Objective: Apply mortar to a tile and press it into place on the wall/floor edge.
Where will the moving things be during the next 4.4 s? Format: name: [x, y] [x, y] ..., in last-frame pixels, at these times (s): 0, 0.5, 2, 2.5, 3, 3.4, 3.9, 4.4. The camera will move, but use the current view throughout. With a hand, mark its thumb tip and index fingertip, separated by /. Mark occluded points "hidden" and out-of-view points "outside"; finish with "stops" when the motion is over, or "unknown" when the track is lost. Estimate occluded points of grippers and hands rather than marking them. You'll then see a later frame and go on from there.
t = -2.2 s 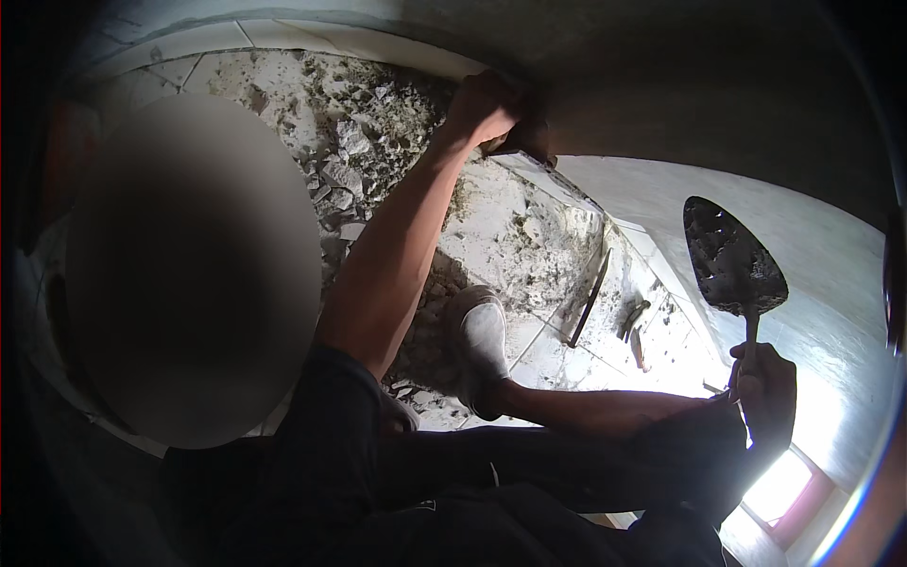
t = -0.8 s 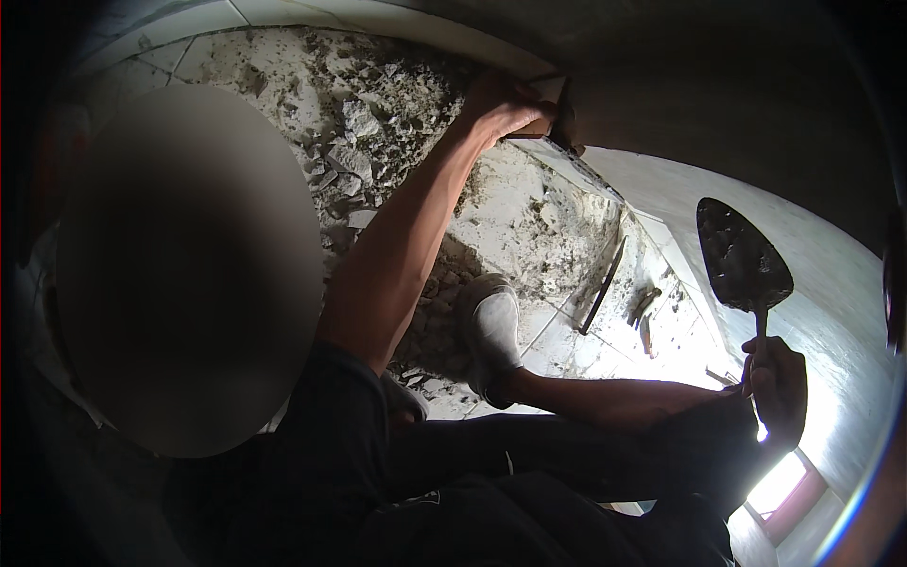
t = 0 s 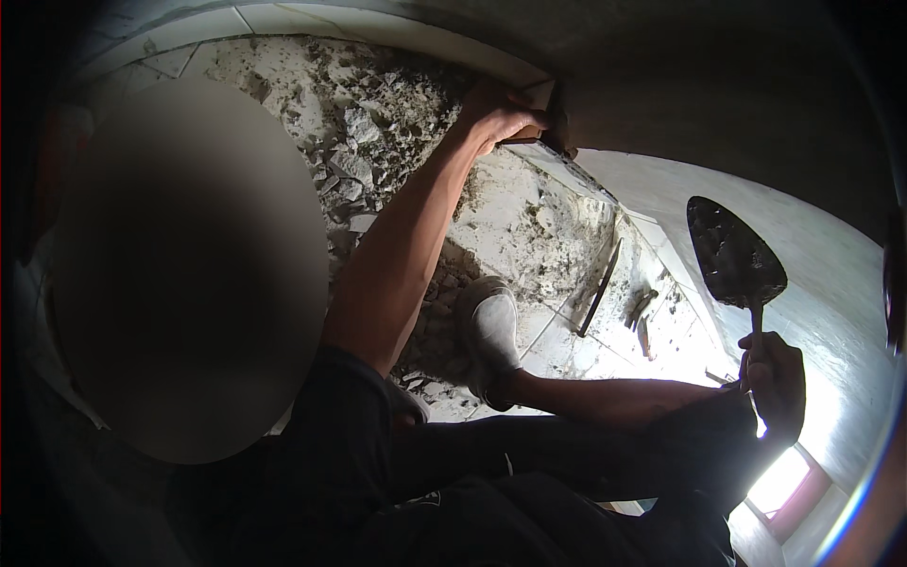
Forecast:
small square tile: [533, 113] [530, 118] [500, 97] hidden [89, 471] [97, 325] [127, 268] [159, 257]
pointed trowel with wooden handle: [740, 271] [739, 276] [758, 251] [283, 232] [502, 100] [310, 119] [109, 54] hidden
left hand: [546, 126]/[530, 119] [548, 129]/[529, 124] [507, 85]/[482, 89] unknown
right hand: [756, 364]/[750, 343] [761, 359]/[757, 342] [760, 379]/[770, 331] [392, 223]/[390, 237] [599, 200]/[607, 184] [471, 206]/[528, 159] [169, 165]/[196, 21] unknown

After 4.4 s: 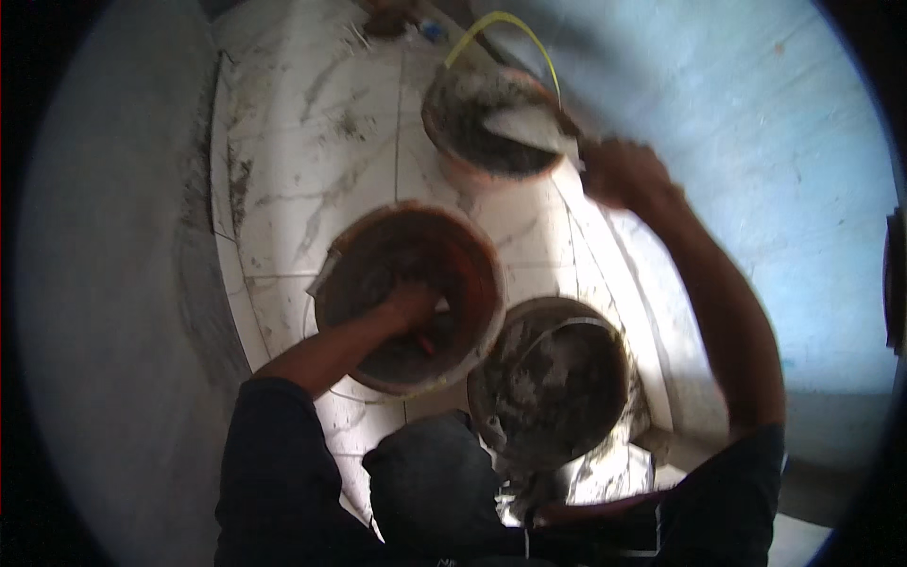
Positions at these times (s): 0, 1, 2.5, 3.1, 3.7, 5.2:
small square tile: [437, 302] [440, 293] [407, 265] [448, 297] [518, 350] [578, 298]
pointed trowel with wooden handle: [541, 135] [585, 421] [622, 427] [626, 429] stops
left hand: [434, 310]/[434, 288] [443, 307]/[440, 284] [392, 253]/[428, 232] [415, 290]/[418, 265] [504, 362]/[531, 278] [549, 316]/[574, 277]
right hand: [594, 175]/[595, 161] [615, 447]/[618, 446] [662, 471]/[666, 460] [645, 487]/[652, 476] [634, 491]/[632, 470] [620, 478]/[644, 458]

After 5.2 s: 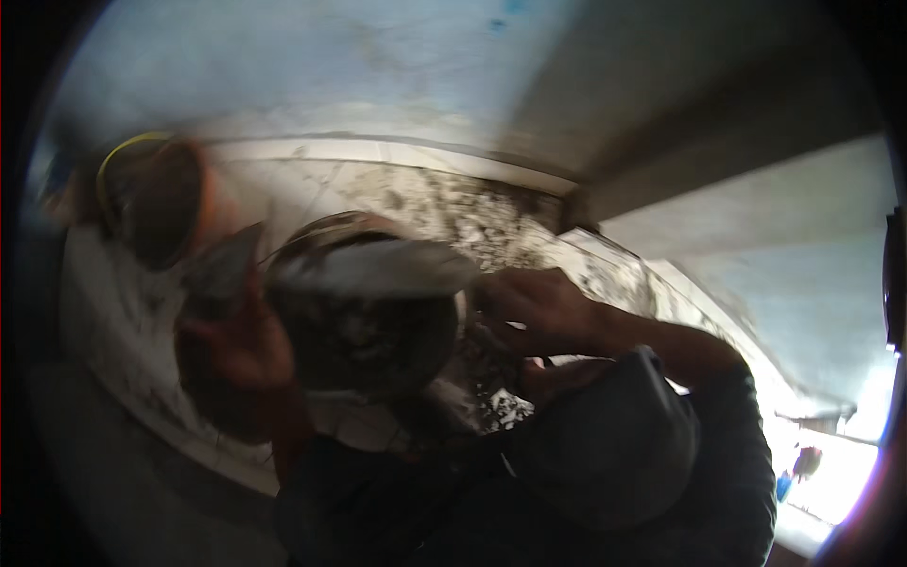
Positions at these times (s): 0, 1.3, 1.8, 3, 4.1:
small square tile: [224, 269] [230, 344] [222, 359] [317, 296] [288, 294]
pointed trowel with wooden handle: [411, 272] [410, 286] [416, 325] [426, 234] [467, 237]
left hand: [195, 324]/[219, 256] [191, 372]/[211, 296] [176, 387]/[210, 313] [244, 299]/[320, 254] [235, 325]/[258, 278]
right hand: [492, 318]/[476, 283] [474, 291]/[473, 279] [457, 283]/[468, 279] [492, 291]/[497, 278] [495, 287]/[483, 264]

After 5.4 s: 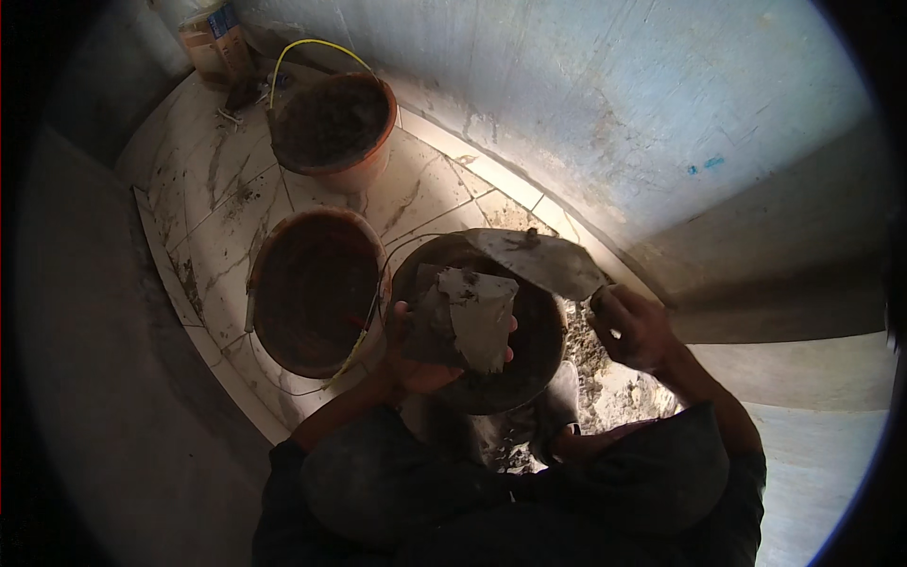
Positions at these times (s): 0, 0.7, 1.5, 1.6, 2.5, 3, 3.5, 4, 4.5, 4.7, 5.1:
small square tile: [461, 319] [438, 255] [422, 266] [408, 267] [494, 229] [460, 208] [477, 184] [651, 276] [638, 315] [637, 318] [640, 325]
pointed trowel with wooden handle: [553, 266] [548, 282] [573, 290] [579, 280] [606, 295] [588, 291] [559, 340] [545, 356] [579, 369] stops
left hand: [386, 294]/[492, 282] [381, 253]/[437, 215] [360, 278]/[408, 213] [330, 280]/[398, 214] [470, 239]/[480, 178] [443, 216]/[440, 172] [412, 184]/[465, 165] [644, 246]/[658, 266] [641, 306]/[636, 310] [642, 314]/[635, 315] [650, 324]/[639, 323]
right hand: [596, 320]/[597, 298] [583, 337]/[595, 324] [610, 364]/[621, 352] [613, 367]/[622, 352] [644, 354]/[654, 343] [614, 345]/[626, 334] [601, 365]/[605, 348] [556, 396]/[558, 390] [669, 424]/[669, 414] [650, 435]/[650, 426] [637, 424]/[636, 416]

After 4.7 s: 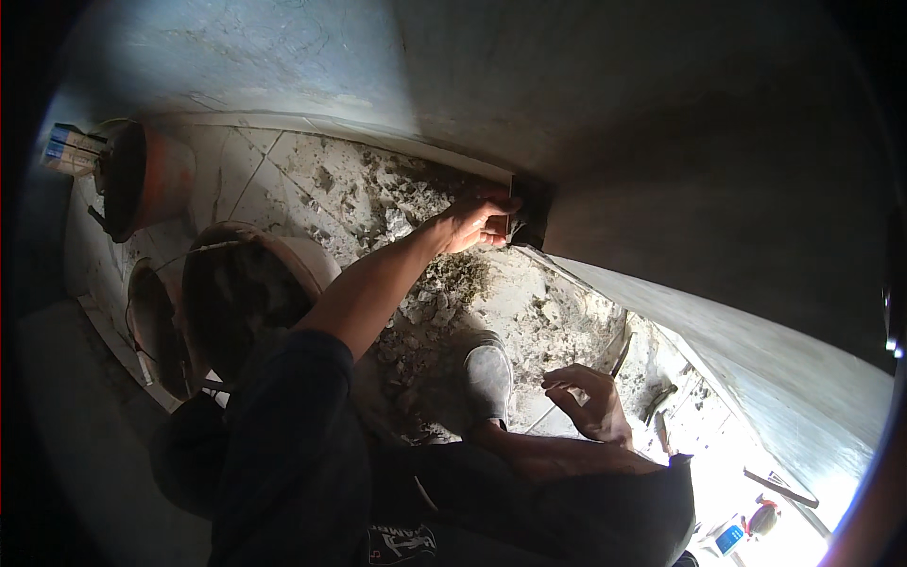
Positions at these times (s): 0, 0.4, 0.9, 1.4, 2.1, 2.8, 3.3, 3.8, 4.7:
small square tile: [516, 210] [527, 217] [533, 213] [532, 216] [532, 218] [548, 211] [556, 215] stops
pointed trowel with wooden handle: [364, 343] [364, 343] [364, 343] [366, 346] [465, 356] [483, 193] [423, 168] [408, 182] [413, 187]
left hand: [519, 204]/[516, 205] [538, 214]/[531, 213] [541, 207]/[532, 218] [546, 206]/[528, 220] [547, 219]/[535, 208] [538, 228]/[544, 223] [543, 230]/[554, 218] [531, 238]/[550, 216] [552, 229]/[562, 216]
right hand: [550, 392]/[549, 379] [530, 374]/[528, 363] [430, 349]/[422, 332] [425, 344]/[413, 324] [550, 377]/[542, 360] [518, 227]/[506, 198] [489, 191]/[490, 163] [483, 193]/[485, 164] [486, 191]/[482, 169]

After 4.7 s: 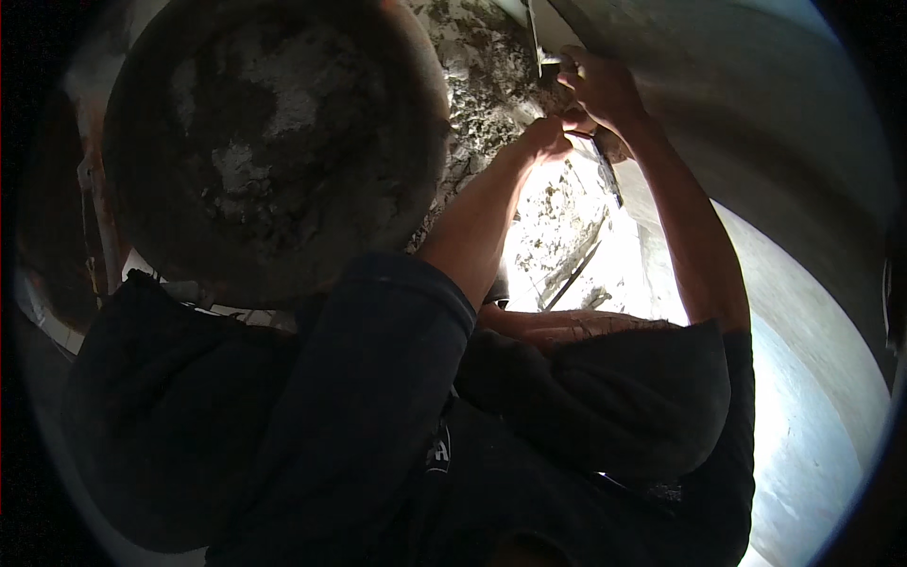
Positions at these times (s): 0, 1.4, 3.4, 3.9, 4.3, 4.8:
pointed trowel with wooden handle: [539, 40] [545, 49] [550, 54] [507, 39] [472, 42] [455, 19]
left hand: [575, 128]/[583, 121] [545, 139]/[558, 119] [596, 136]/[593, 126] [587, 124]/[588, 104] [568, 127]/[559, 90] [551, 114]/[532, 99]
right hand: [562, 74]/[564, 53] [556, 82]/[563, 60] [562, 78]/[568, 66] [552, 83]/[550, 65] [512, 65]/[519, 49] [479, 46]/[475, 34]

